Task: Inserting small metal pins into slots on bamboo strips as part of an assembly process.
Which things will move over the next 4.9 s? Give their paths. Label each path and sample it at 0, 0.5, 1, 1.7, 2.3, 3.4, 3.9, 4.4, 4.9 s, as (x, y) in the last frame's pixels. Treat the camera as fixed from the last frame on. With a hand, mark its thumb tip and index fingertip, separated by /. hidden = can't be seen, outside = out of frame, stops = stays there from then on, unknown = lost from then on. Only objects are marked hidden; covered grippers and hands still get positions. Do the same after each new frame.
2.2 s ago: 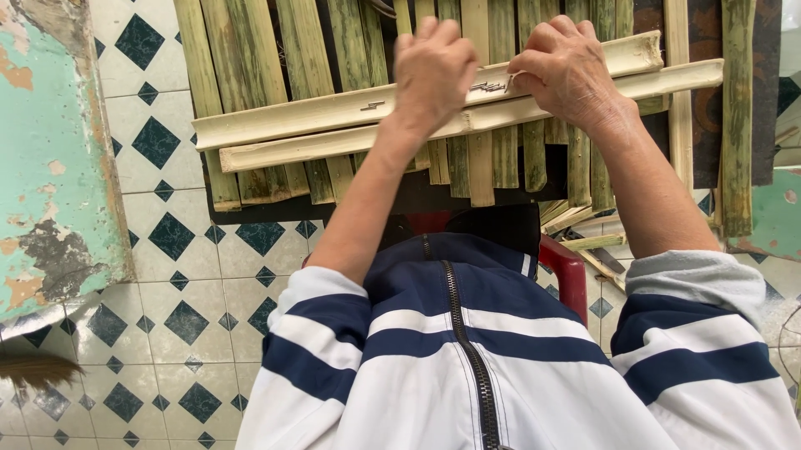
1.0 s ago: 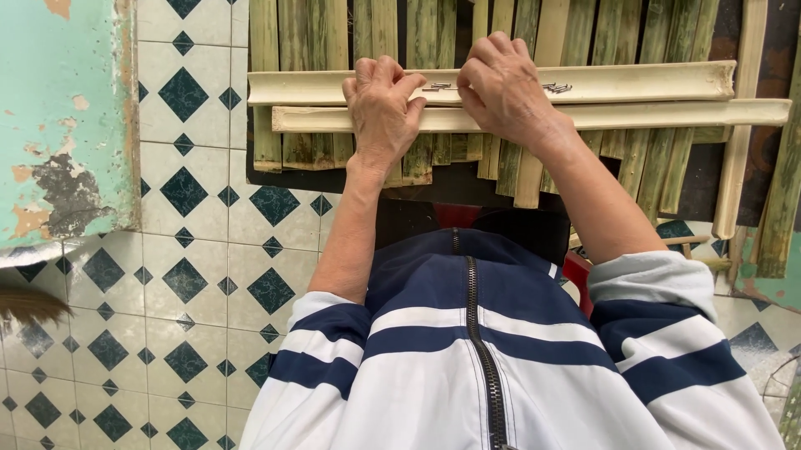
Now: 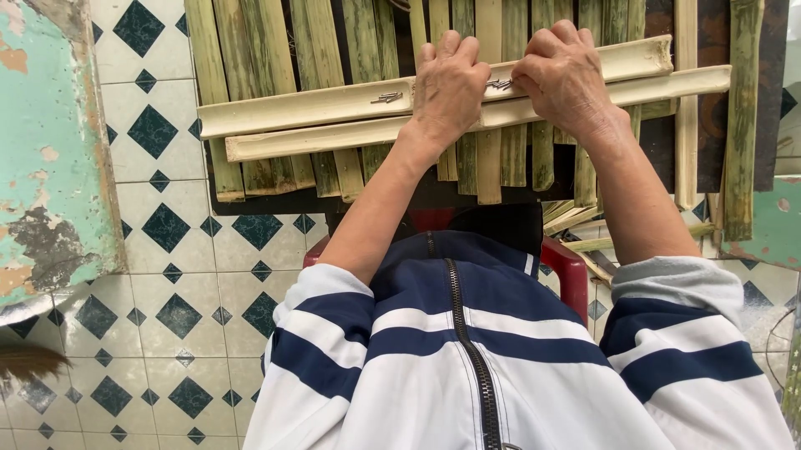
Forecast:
left hand: (460, 77)/(465, 86) (458, 74)/(475, 81) (411, 75)/(419, 84) (369, 91)/(358, 92) (361, 114)/(349, 107) (451, 82)/(464, 85) (467, 68)/(479, 77) (365, 97)/(387, 90) (360, 91)/(368, 98)
right hand: (509, 77)/(519, 76) (512, 79)/(520, 81) (514, 75)/(518, 80) (521, 78)/(520, 75) (418, 91)/(434, 89) (508, 78)/(516, 77) (509, 73)/(520, 76) (507, 72)/(518, 74) (515, 70)/(523, 74)

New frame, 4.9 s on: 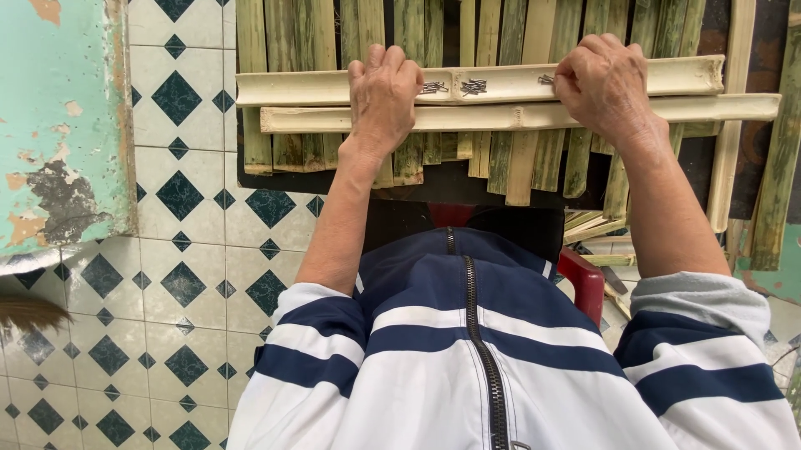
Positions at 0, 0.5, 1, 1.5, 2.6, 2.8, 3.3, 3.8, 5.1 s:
wide split bamboo strip: (479, 85) (479, 85) (479, 85) (479, 85) (479, 85) (479, 85) (479, 85) (479, 85) (495, 87)
left hand: (404, 77)/(412, 84) (402, 93)/(401, 77) (404, 93)/(400, 78) (405, 93)/(401, 74) (526, 62)/(527, 78) (455, 67)/(452, 75) (405, 91)/(402, 82) (409, 106)/(399, 97) (433, 95)/(426, 95)
right hand: (563, 73)/(571, 78) (565, 72)/(573, 77) (453, 82)/(461, 85) (548, 64)/(545, 72) (563, 78)/(572, 80) (560, 80)/(569, 80) (558, 78)/(568, 83) (435, 67)/(448, 71) (538, 66)/(532, 67)

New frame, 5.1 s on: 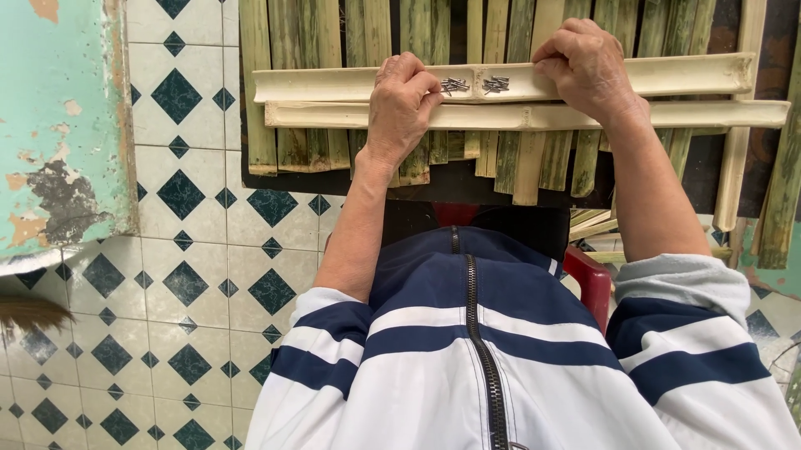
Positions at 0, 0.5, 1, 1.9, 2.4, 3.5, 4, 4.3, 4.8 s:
wide split bamboo strip: (503, 82) (537, 85) (530, 82) stops
left hand: (441, 91)/(434, 91) (473, 96)/(467, 68) (475, 94)/(470, 65) (504, 102)/(509, 64) (519, 94)/(516, 73) (503, 124)/(504, 104) (483, 120)/(482, 98) (482, 121)/(478, 103) (481, 119)/(477, 104)
right hand: (546, 61)/(541, 62) (585, 66)/(584, 63) (505, 88)/(522, 73) (549, 68)/(554, 67) (543, 78)/(549, 74) (535, 74)/(538, 75) (549, 67)/(551, 73) (511, 77)/(521, 75) (497, 77)/(503, 75)

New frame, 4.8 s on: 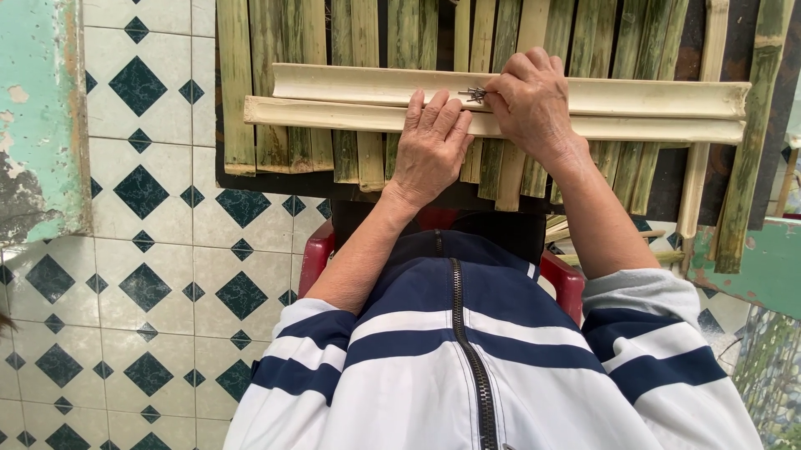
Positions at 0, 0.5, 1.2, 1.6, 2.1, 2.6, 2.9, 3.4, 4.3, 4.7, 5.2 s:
right hand: (485, 87)/(491, 86) (486, 87)/(495, 89) (503, 57)/(508, 69) (560, 72)/(575, 80) (501, 87)/(509, 86) (487, 88)/(493, 92) (491, 86)/(495, 89) (498, 88)/(501, 92) (555, 75)/(557, 84) (484, 96)/(491, 99) (488, 91)/(491, 95)

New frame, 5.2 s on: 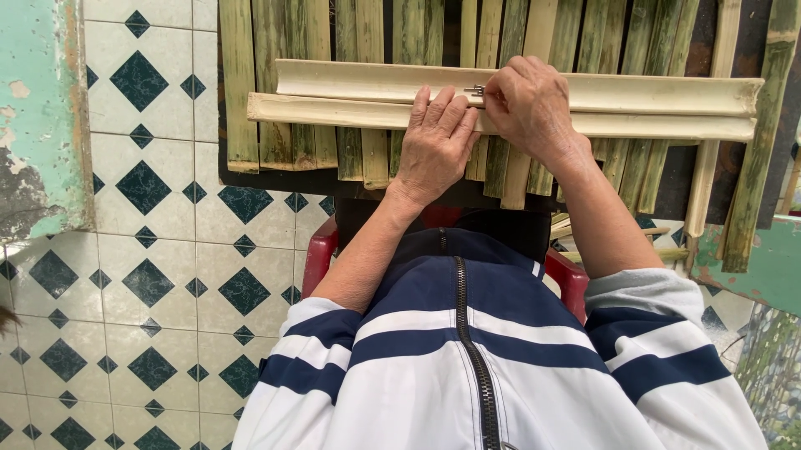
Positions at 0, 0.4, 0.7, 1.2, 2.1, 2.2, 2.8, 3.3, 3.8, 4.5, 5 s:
left hand: (478, 125)/(473, 111) (478, 125)/(472, 109) (478, 127)/(474, 109) (479, 128)/(474, 111) (478, 128)/(475, 111) (479, 129)/(475, 110) (478, 126)/(473, 108) (479, 130)/(476, 112) (482, 128)/(478, 112) (446, 80)/(457, 89) (479, 70)/(478, 85)
right hand: (495, 88)/(497, 92) (486, 81)/(491, 86) (495, 79)/(502, 81) (507, 79)/(510, 85) (530, 77)/(539, 81) (508, 85)/(516, 89) (491, 89)/(496, 100) (560, 79)/(564, 92) (581, 63)/(584, 75) (532, 113)/(557, 67) (558, 100)/(573, 64)

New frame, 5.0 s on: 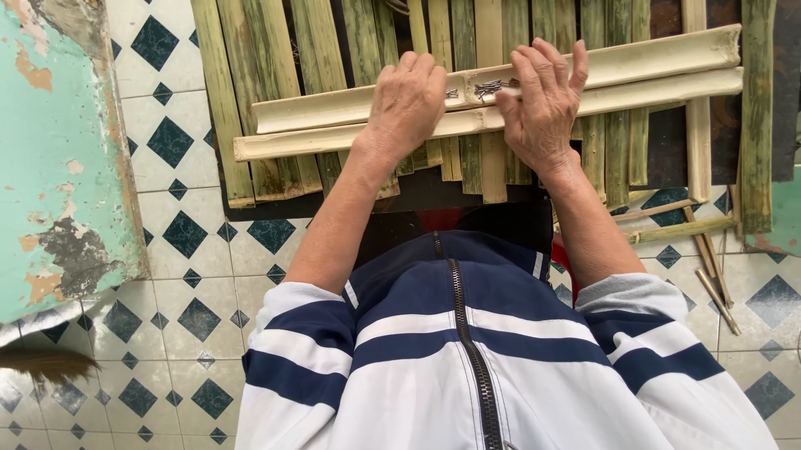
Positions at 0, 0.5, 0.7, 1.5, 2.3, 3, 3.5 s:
left hand: (428, 77)/(431, 90) (506, 67)/(506, 77) (462, 65)/(475, 79) (428, 97)/(424, 93) (431, 91)/(422, 95) (422, 80)/(420, 89) (406, 83)/(422, 89)
right hand: (498, 90)/(510, 53) (545, 74)/(545, 64) (537, 75)/(543, 65) (479, 96)/(488, 102) (528, 63)/(535, 67) (445, 85)/(460, 89) (488, 68)/(500, 72)

